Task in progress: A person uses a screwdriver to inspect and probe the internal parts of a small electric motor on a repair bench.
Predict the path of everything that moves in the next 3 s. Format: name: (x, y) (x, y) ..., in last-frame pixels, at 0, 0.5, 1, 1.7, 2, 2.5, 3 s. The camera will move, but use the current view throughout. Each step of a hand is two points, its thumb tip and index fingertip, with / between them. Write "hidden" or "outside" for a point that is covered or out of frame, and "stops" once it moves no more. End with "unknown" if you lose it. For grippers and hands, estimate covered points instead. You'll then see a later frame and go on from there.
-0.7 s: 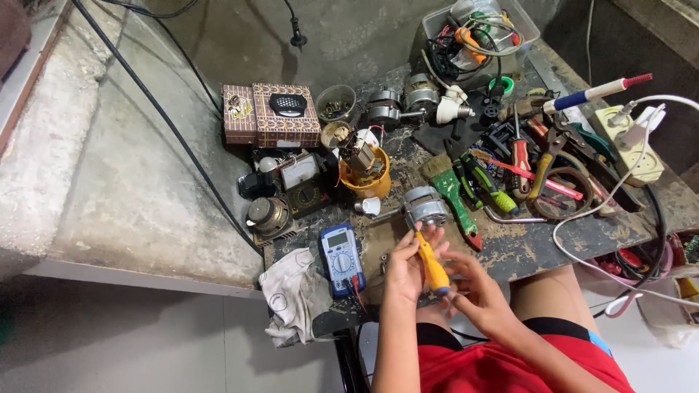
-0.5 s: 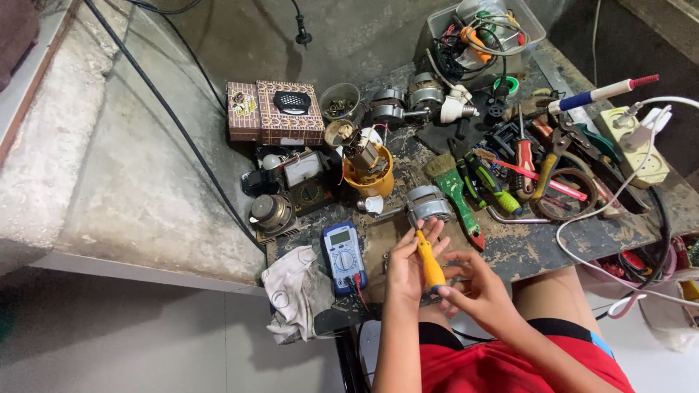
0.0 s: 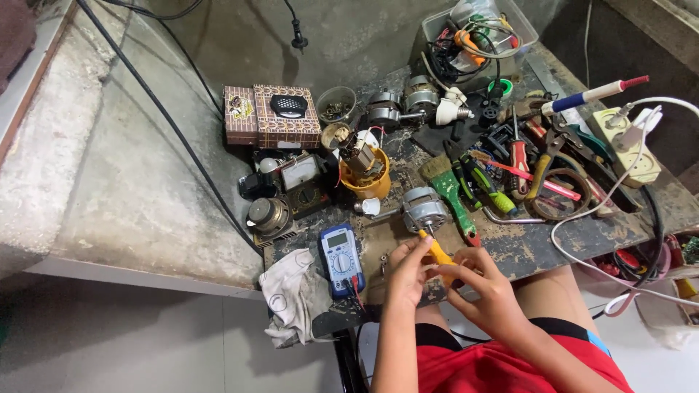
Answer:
left hand: (430, 239)/(428, 240) (426, 235)/(434, 229) (422, 243)/(427, 225) stops
right hand: (448, 286)/(437, 270) (446, 279)/(450, 267) (445, 289)/(439, 267) (445, 283)/(448, 264) (449, 287)/(440, 261) (456, 289)/(436, 271) (461, 291)/(433, 274)

